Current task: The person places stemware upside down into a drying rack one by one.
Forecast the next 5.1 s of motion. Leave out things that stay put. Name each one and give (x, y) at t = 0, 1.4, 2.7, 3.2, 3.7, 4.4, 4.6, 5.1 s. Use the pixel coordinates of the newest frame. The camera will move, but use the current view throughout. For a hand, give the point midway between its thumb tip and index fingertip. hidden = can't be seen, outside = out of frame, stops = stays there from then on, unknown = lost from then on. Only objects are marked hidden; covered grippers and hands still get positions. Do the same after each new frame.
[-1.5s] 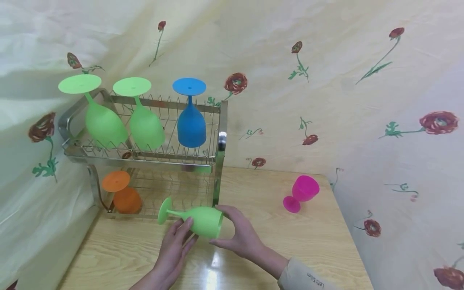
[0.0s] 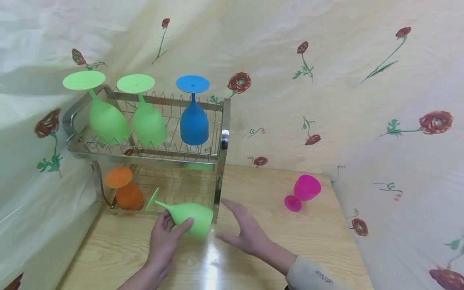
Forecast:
green plastic wine glass: (187, 216) (161, 192) (170, 186) (162, 191) stops
left hand: (190, 213) (169, 196) (178, 187) (169, 194) (168, 194) (164, 201) (165, 204) (172, 209)
right hand: (227, 217) (232, 144) (231, 145) (231, 144) (231, 144) (251, 159) (272, 173) (324, 182)

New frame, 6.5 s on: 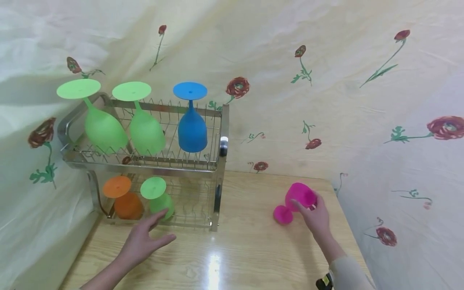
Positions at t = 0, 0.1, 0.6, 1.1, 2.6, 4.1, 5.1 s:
pink plastic wine glass: (297, 201) (291, 202) (256, 216) (234, 223) (200, 233) (204, 230) (194, 222)
left hand: (179, 223) (182, 223) (204, 228) (226, 229) (198, 236) (193, 245) (196, 216)
right hand: (310, 195) (305, 197) (273, 210) (249, 216) (231, 225) (227, 233) (218, 228)

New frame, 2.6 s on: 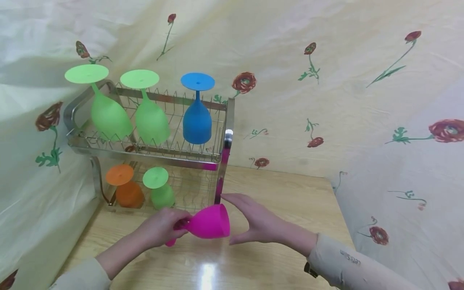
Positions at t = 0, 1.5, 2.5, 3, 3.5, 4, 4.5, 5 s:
pink plastic wine glass: (203, 224) (206, 219) (197, 213) (196, 210) (185, 211) (189, 203) (191, 192) (195, 191)
left hand: (199, 228) (195, 236) (198, 208) (199, 206) (193, 211) (197, 207) (200, 196) (204, 195)
right hand: (232, 219) (227, 226) (218, 221) (216, 219) (230, 201) (245, 148) (236, 146) (236, 147)

